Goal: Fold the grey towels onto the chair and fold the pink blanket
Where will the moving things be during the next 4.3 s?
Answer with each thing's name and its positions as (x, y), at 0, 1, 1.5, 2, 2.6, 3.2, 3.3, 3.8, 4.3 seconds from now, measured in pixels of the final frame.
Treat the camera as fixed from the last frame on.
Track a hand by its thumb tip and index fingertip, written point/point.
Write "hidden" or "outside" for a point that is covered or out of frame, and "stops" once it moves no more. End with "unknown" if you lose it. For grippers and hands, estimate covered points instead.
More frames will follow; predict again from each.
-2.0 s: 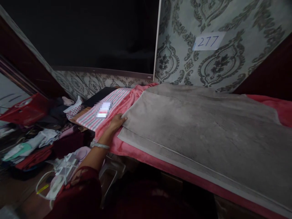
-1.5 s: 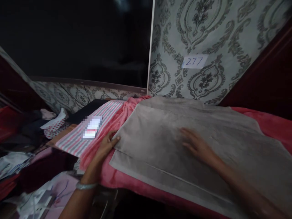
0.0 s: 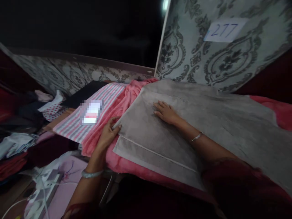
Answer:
grey towel with a banded border: (192, 131) (200, 133) (204, 134) (284, 165) (237, 150) (222, 143) (221, 143) (218, 142) (217, 141)
right hand: (154, 111)/(152, 103) (186, 177)/(184, 156) (188, 181)/(184, 157) (243, 157)/(220, 137) (226, 122)/(223, 117) (216, 113)/(217, 102) (216, 113)/(216, 104) (213, 108)/(215, 105) (213, 105)/(213, 107)

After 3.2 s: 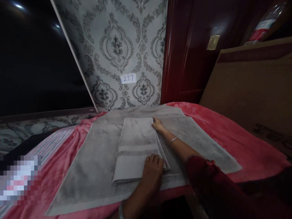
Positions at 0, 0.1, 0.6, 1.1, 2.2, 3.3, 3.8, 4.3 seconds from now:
left hand: (155, 165)/(161, 163) (157, 166)/(162, 164) (158, 168)/(163, 164) (161, 168)/(163, 168) (161, 170)/(164, 167) (144, 168)/(145, 158) (125, 146)/(123, 148) (124, 155)/(126, 155)
right hand: (152, 125)/(151, 117) (152, 125)/(151, 118) (151, 122)/(153, 119) (151, 120)/(152, 121) (151, 122)/(150, 120) (142, 143)/(143, 132) (141, 145)/(141, 136) (127, 120)/(129, 115)

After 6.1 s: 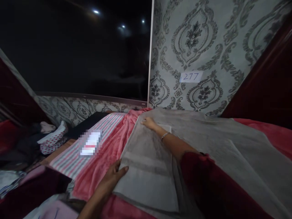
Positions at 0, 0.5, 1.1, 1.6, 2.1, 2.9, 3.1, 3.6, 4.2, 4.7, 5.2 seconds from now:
grey towel with a banded border: (171, 164) (168, 158) (170, 160) (169, 161) (170, 159) (176, 158) (175, 157) (184, 164) (167, 159) (167, 163) (168, 153)
right hand: (140, 121)/(142, 121) (159, 125)/(159, 119) (169, 128)/(169, 127) (164, 133)/(171, 124) (175, 161)/(171, 151) (283, 208)/(275, 190) (278, 207)/(275, 201) outside (177, 166)/(165, 151) (154, 200)/(145, 181) (161, 186)/(150, 173)

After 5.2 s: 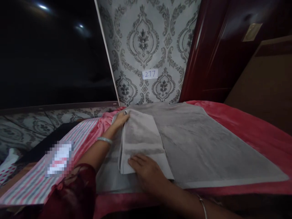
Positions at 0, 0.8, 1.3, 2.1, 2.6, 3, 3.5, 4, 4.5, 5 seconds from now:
grey towel with a banded border: (142, 143) (134, 148) (133, 149) stops
right hand: (135, 170)/(126, 164) (121, 179)/(114, 171) (116, 185)/(111, 180) (141, 164)/(137, 151) (139, 179)/(133, 163) (134, 161)/(130, 146) (133, 132)/(130, 125) (123, 132)/(119, 126) (118, 131)/(114, 127) (139, 132)/(136, 126)

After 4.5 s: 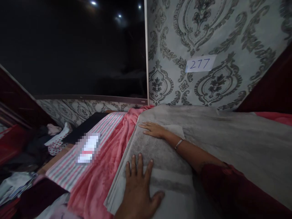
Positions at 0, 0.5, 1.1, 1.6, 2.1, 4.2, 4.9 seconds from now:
grey towel with a banded border: (157, 164) (157, 164) (157, 164) (157, 164) (160, 166) (182, 162) (182, 160)
left hand: (158, 192)/(152, 161) (159, 186)/(151, 159) (134, 179)/(133, 162) (119, 179)/(121, 165) (110, 207)/(114, 170) (169, 127)/(164, 130) (167, 133)/(162, 132)
right hand: (142, 133)/(138, 126) (169, 141)/(165, 130) (198, 186)/(187, 165) (193, 218)/(171, 208) (183, 205)/(174, 199) (214, 135)/(208, 137) (218, 144)/(212, 142)

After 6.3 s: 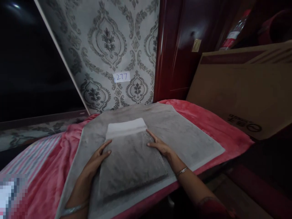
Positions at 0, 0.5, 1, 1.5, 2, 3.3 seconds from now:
grey towel with a banded border: (130, 155) (134, 136) (197, 137) outside outside outside
right hand: (148, 145)/(146, 130) (148, 139)/(146, 124) (257, 134)/(247, 111) unknown

